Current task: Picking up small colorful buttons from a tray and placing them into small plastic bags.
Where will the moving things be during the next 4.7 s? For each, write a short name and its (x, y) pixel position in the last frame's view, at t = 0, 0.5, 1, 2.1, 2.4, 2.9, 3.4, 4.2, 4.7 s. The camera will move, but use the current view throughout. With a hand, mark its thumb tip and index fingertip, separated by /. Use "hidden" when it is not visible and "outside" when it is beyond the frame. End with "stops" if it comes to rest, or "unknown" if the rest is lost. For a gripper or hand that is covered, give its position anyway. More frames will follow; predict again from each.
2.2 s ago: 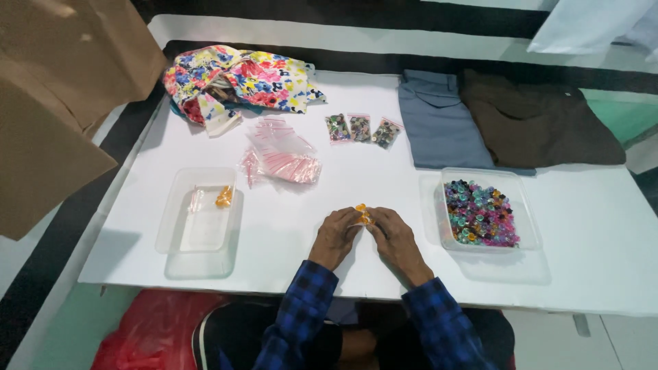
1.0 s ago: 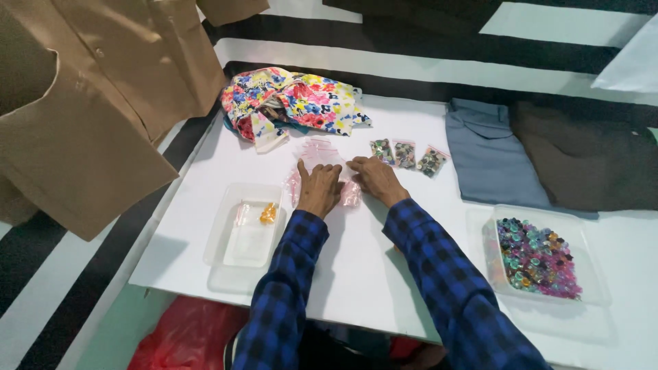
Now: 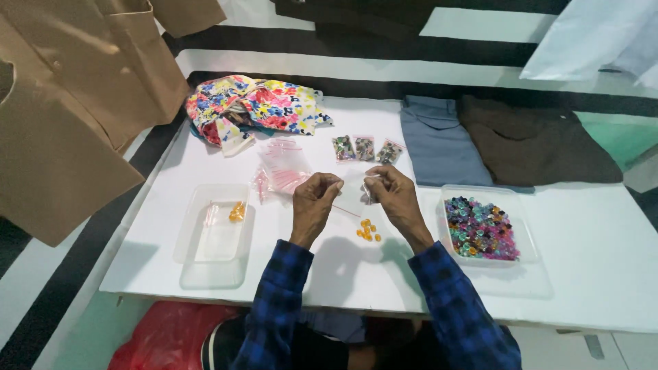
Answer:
small clear zip bag: (353, 192) (345, 189) (323, 186) (357, 184) (363, 188) (372, 194) stops
left hand: (342, 183)/(340, 179) (336, 181)/(329, 177) (308, 184)/(307, 175) (293, 174)/(285, 163) (354, 183)/(323, 166) (360, 195)/(330, 172) (373, 203)/(371, 196) (363, 201)/(368, 198) (364, 205)/(362, 198)
right hand: (365, 180)/(364, 171) (352, 177)/(355, 175) (337, 170)/(341, 170) (370, 171)/(370, 170) (371, 181)/(372, 180) (381, 192)/(383, 192) (377, 196)/(383, 190) (372, 206)/(374, 194) (379, 211)/(368, 202)

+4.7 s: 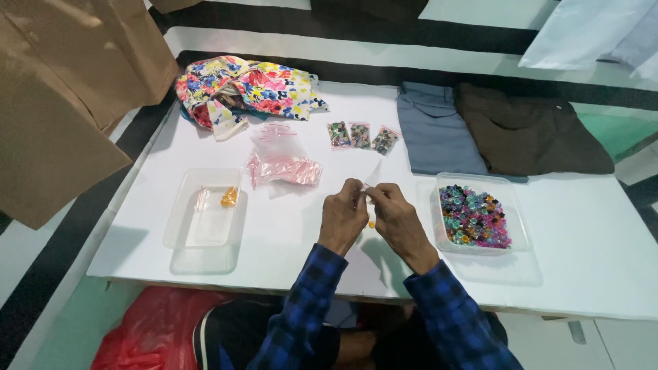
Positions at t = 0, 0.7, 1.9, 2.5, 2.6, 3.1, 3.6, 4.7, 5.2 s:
small clear zip bag: (370, 182) (374, 196) (348, 204) (353, 210) (355, 211) (354, 209) (344, 203) (350, 207) (342, 204)
bunch of orange buttons: (371, 223) (371, 223) (371, 223) (371, 223) (371, 223) (371, 223) (357, 213) (355, 217) (355, 219)
left hand: (362, 196)/(361, 189) (366, 207)/(370, 199) (341, 202)/(339, 188) (346, 206)/(349, 193) (349, 206)/(350, 195) (350, 204)/(350, 195) (335, 202)/(339, 191) (345, 204)/(345, 195) (335, 200)/(337, 191)
right hand: (378, 202)/(367, 193) (385, 202)/(378, 202) (371, 219)/(368, 209) (373, 202)/(371, 195) (367, 199)/(364, 191) (363, 195)/(361, 185) (361, 223)/(361, 212) (353, 198)/(349, 187) (363, 216)/(355, 206)

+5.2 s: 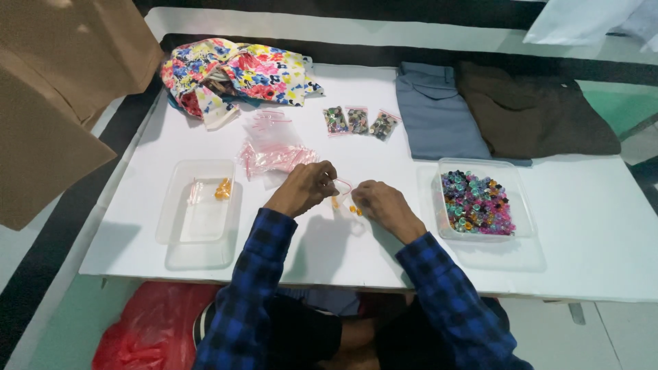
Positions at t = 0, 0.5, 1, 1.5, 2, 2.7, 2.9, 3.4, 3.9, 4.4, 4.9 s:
small clear zip bag: (339, 194) (341, 195) (339, 193) (336, 194) (339, 198) (347, 194) (345, 198) (351, 201) (352, 200) (340, 202) (318, 193)
bunch of orange buttons: (354, 209) (355, 209) (336, 201) (333, 202) (337, 205) (347, 204) (346, 208) (352, 210) (353, 208) (342, 210) (324, 201)
left hand: (332, 190)/(334, 181) (335, 192)/(337, 180) (331, 190)/(332, 180) (329, 191)/(331, 178) (334, 193)/(335, 182) (347, 195)/(336, 171) (349, 193)/(342, 183) (351, 194)/(348, 186) (352, 191)/(353, 187) (344, 189)/(344, 187) (327, 180)/(325, 176)
right hand: (361, 206)/(353, 196) (362, 183)/(357, 175) (362, 186)/(358, 176) (358, 211)/(350, 204) (346, 189)/(341, 183) (356, 194)/(363, 165) (355, 195)/(356, 167) (357, 187)/(353, 183) (358, 188)/(353, 189) (349, 188)/(345, 185) (327, 176)/(324, 169)

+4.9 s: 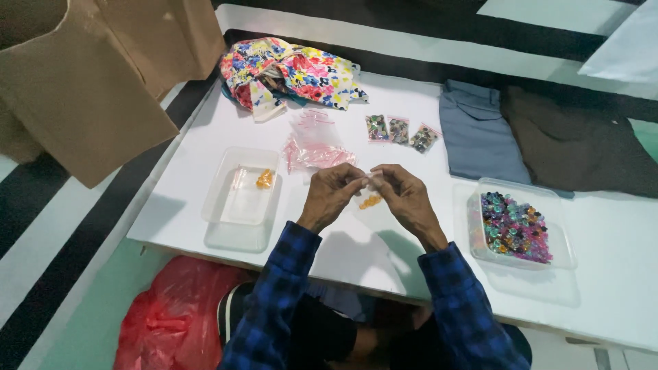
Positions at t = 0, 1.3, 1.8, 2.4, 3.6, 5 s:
small clear zip bag: (368, 192) (252, 192) stops
bunch of orange buttons: (370, 201) (260, 194) hidden hidden (264, 198) (264, 198)
left hand: (370, 182)/(368, 179) (234, 192)/(230, 174) (243, 199)/(241, 187) (243, 196)/(241, 184) (381, 177)/(381, 167) (495, 226)/(505, 215)
right hand: (372, 179)/(369, 171) (259, 183)/(255, 164) (248, 193)/(258, 199) (251, 194)/(258, 195) (417, 174)/(417, 166) (526, 226)/(512, 219)

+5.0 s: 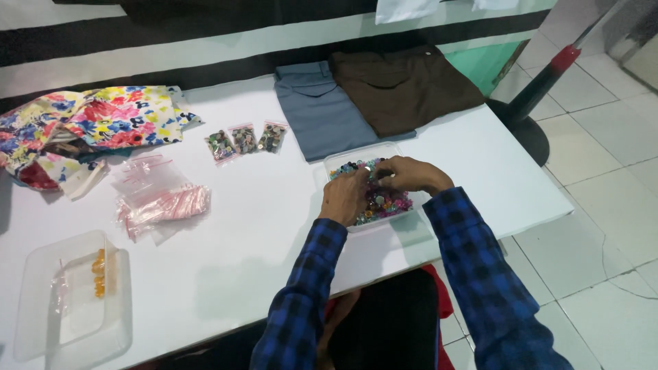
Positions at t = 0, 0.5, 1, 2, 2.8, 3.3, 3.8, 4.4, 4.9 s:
left hand: (361, 192)/(366, 179) (367, 198)/(369, 184) (371, 198)/(371, 186) (376, 205)/(380, 195) (361, 182)/(364, 175) (378, 169)/(376, 163) (365, 184)/(365, 178) (367, 180)/(365, 174) (364, 185)/(367, 181)
right hand: (380, 183)/(371, 181) (380, 175)/(370, 176) (380, 188)/(363, 177) (383, 194)/(379, 186) (376, 180)/(373, 179) (379, 174)/(372, 167) (385, 177)/(389, 181) (386, 171)/(383, 164) (386, 177)/(385, 174)

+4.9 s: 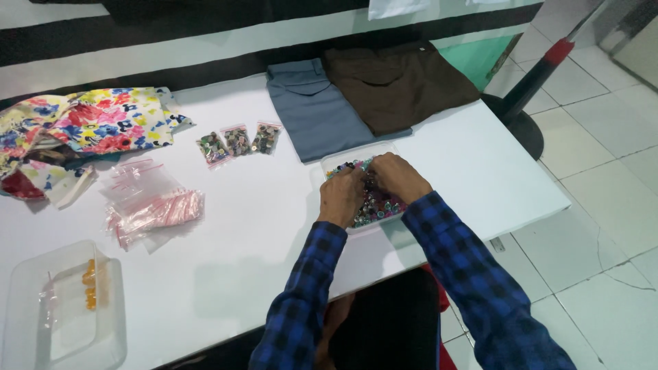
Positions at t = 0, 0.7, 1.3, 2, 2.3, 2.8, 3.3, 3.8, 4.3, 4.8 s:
right hand: (381, 174)/(379, 171) (387, 181)/(383, 173) (368, 170)/(361, 172) (375, 176)/(367, 173) (392, 184)/(384, 181) (392, 184)/(388, 182) (376, 169)/(369, 170) (370, 171)/(366, 172) (369, 168)/(365, 174) (367, 174)/(363, 172)

